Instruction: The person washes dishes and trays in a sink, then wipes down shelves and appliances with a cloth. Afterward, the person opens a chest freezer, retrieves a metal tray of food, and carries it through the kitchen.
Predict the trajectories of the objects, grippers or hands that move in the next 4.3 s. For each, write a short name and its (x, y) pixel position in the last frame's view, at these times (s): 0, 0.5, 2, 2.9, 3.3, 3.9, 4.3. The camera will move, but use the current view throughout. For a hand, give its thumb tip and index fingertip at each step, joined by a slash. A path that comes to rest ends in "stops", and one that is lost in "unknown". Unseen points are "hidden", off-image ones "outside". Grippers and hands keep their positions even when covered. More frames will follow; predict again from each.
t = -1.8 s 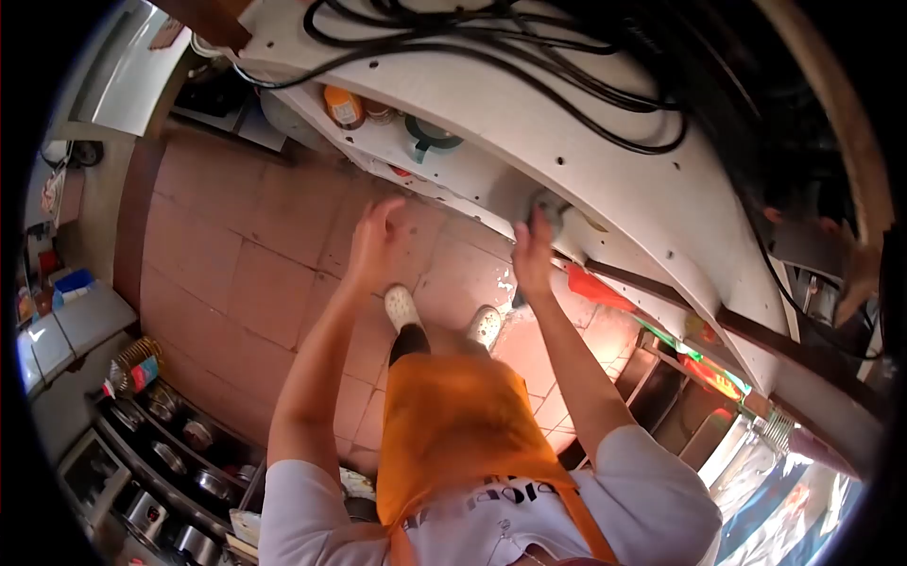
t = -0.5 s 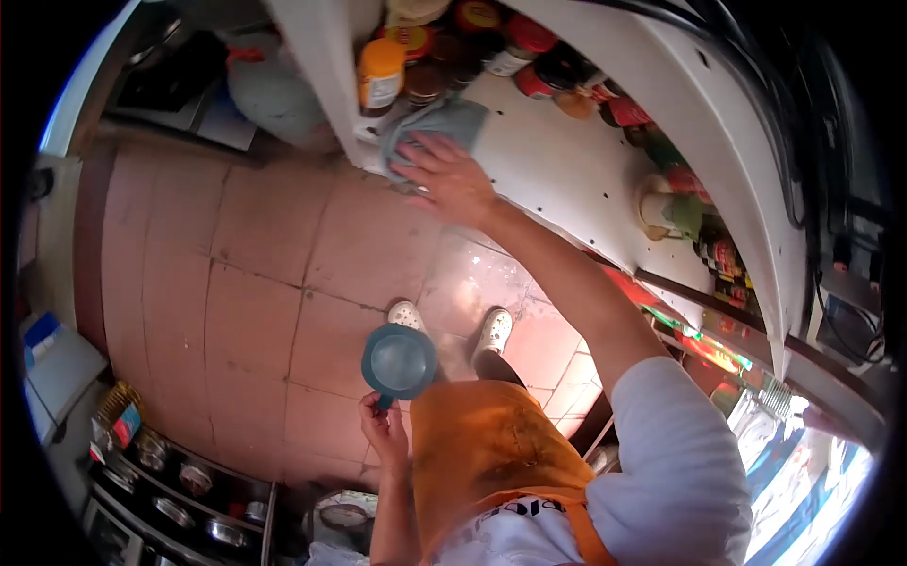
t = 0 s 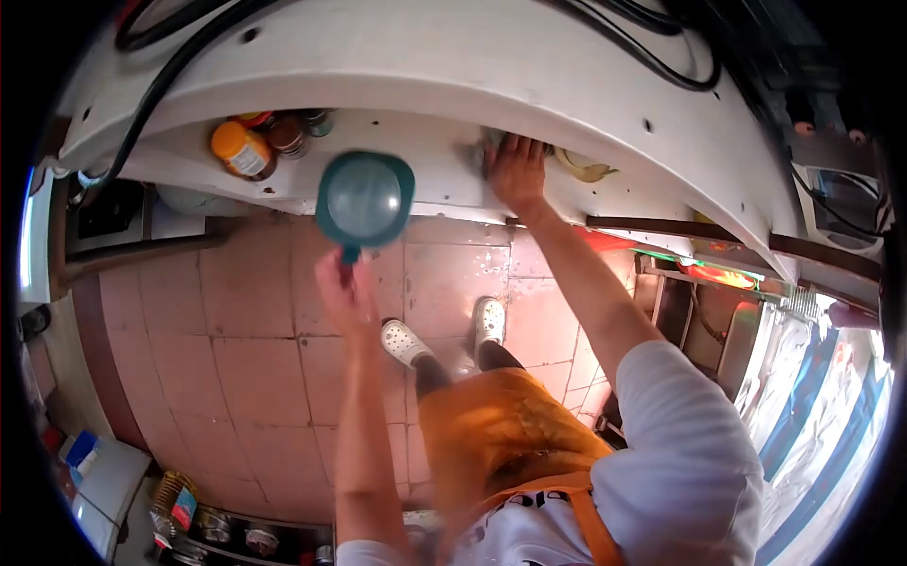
gray cleaning cloth: (496, 146) (645, 284) (664, 250) (627, 248) (586, 406) (816, 279) hidden
teal plastic strainer: (364, 198) (392, 147) stops
left hand: (360, 261)/(347, 255) (425, 204)/(411, 196) (526, 203)/(519, 192) (502, 384)/(498, 378) (566, 393)/(578, 377) (575, 401)/(568, 378) (436, 520)/(440, 516)
right hand: (491, 154)/(517, 136) (669, 269)/(653, 265) (662, 229)/(661, 225) (621, 271)/(618, 261) (587, 387)/(583, 367) (805, 289)/(824, 277) (726, 242)/(734, 222)

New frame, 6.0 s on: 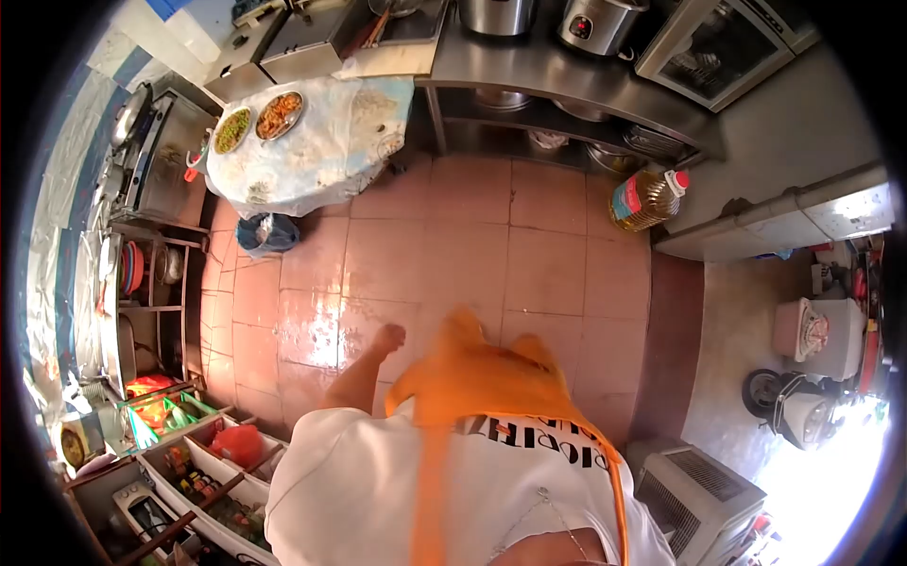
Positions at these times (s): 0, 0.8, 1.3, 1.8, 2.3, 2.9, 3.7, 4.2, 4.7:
plate of green beans and meat: (231, 132) (231, 132) (231, 132) (231, 131) (215, 124) (307, 110) (334, 105) hidden hidden
left hand: (401, 342)/(402, 341) (344, 272)/(347, 272) (216, 170)/(219, 172) (210, 143)/(218, 146) (198, 140)/(202, 144) (282, 130)/(283, 135) (317, 121)/(308, 124) (541, 131)/(542, 130) (749, 264)/(746, 266)
right hand: (589, 402)/(586, 402) (518, 97)/(516, 102) (259, 97)/(258, 100) (246, 109)/(252, 111) (229, 102)/(236, 103) (328, 90)/(336, 92) (483, 215)/(481, 218) (676, 269)/(668, 267) (617, 405)/(614, 407)

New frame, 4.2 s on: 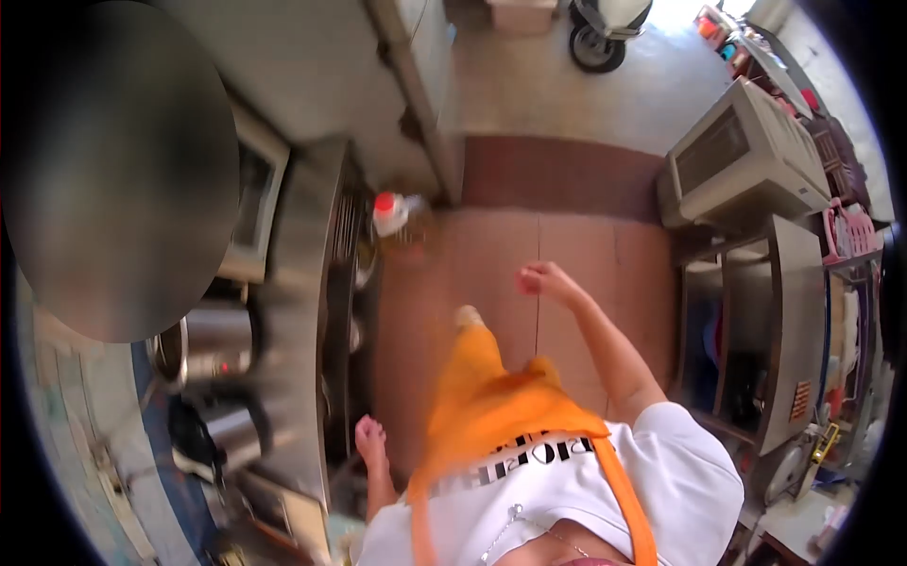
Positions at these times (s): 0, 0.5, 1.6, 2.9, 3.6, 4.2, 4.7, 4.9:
left hand: (373, 422)/(369, 416) (488, 114)/(488, 115) outside outside outside outside outside outside
right hand: (523, 271)/(518, 276) (653, 304)/(654, 307) (573, 52)/(576, 54) outside outside outside outside outside

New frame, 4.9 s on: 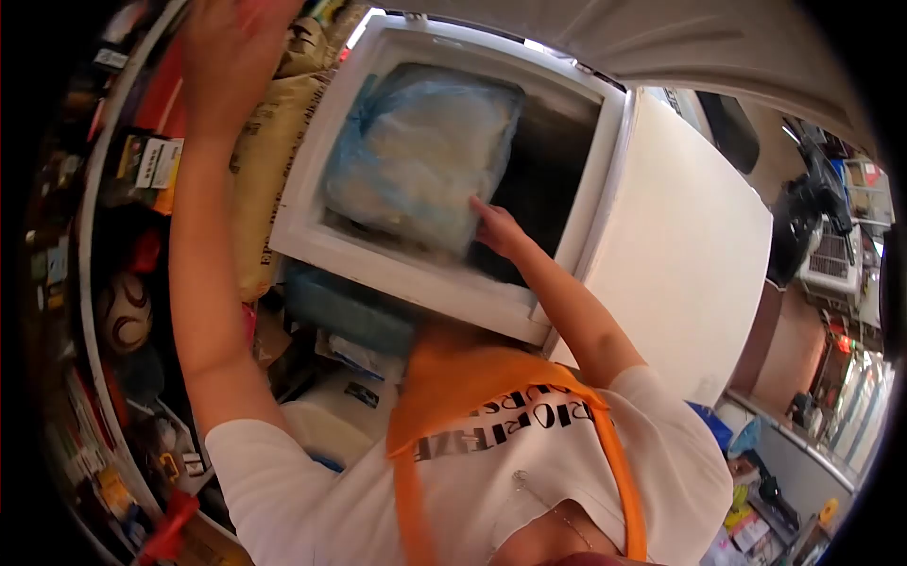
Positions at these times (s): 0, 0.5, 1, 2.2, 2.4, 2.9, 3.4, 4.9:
white chest freezer lid: (652, 35) outside outside outside outside outside outside hidden
tray wrapped in blue plastic: (422, 158) (420, 155) (417, 163) (290, 179) (299, 182) (299, 182) (299, 182) hidden
metal tray of fried food: hidden hidden hidden (428, 148) (447, 163) (631, 274) (730, 465) (841, 364)
left hand: outside (349, 195)/(337, 197) (350, 208)/(365, 207) (338, 273)/(328, 253) (379, 224)/(410, 223) (507, 291)/(531, 281) (714, 446)/(708, 441) (845, 351)/(842, 349)
right hand: (472, 204)/(470, 210) (463, 194)/(461, 202) (468, 213)/(470, 211) (467, 162)/(469, 165) (514, 170)/(516, 175) (691, 354)/(689, 329) (715, 501)/(721, 493) (836, 379)/(836, 376)

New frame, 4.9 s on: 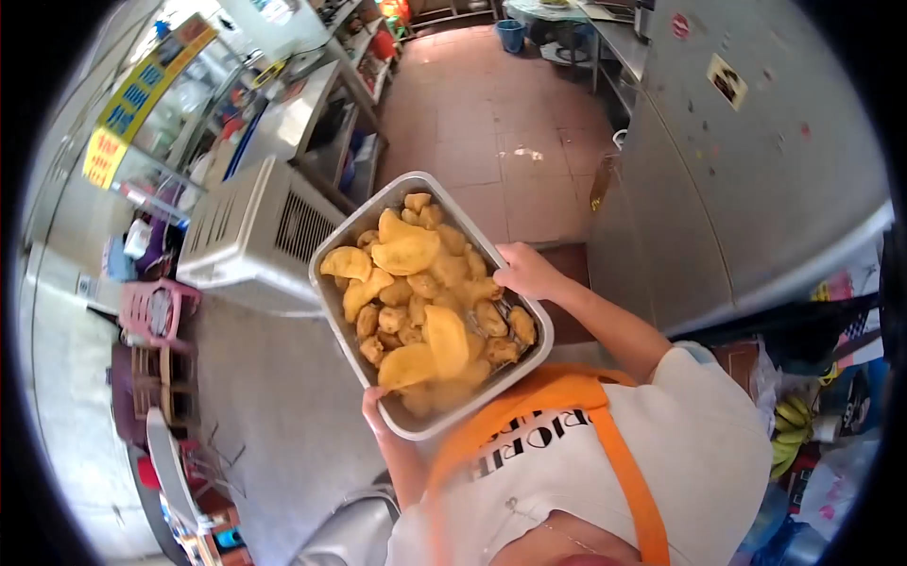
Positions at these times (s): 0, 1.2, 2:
metal tray of fried food: (429, 304) outside outside
left hand: (378, 389)/(387, 352) outside outside
right hand: (496, 272)/(485, 261) outside outside

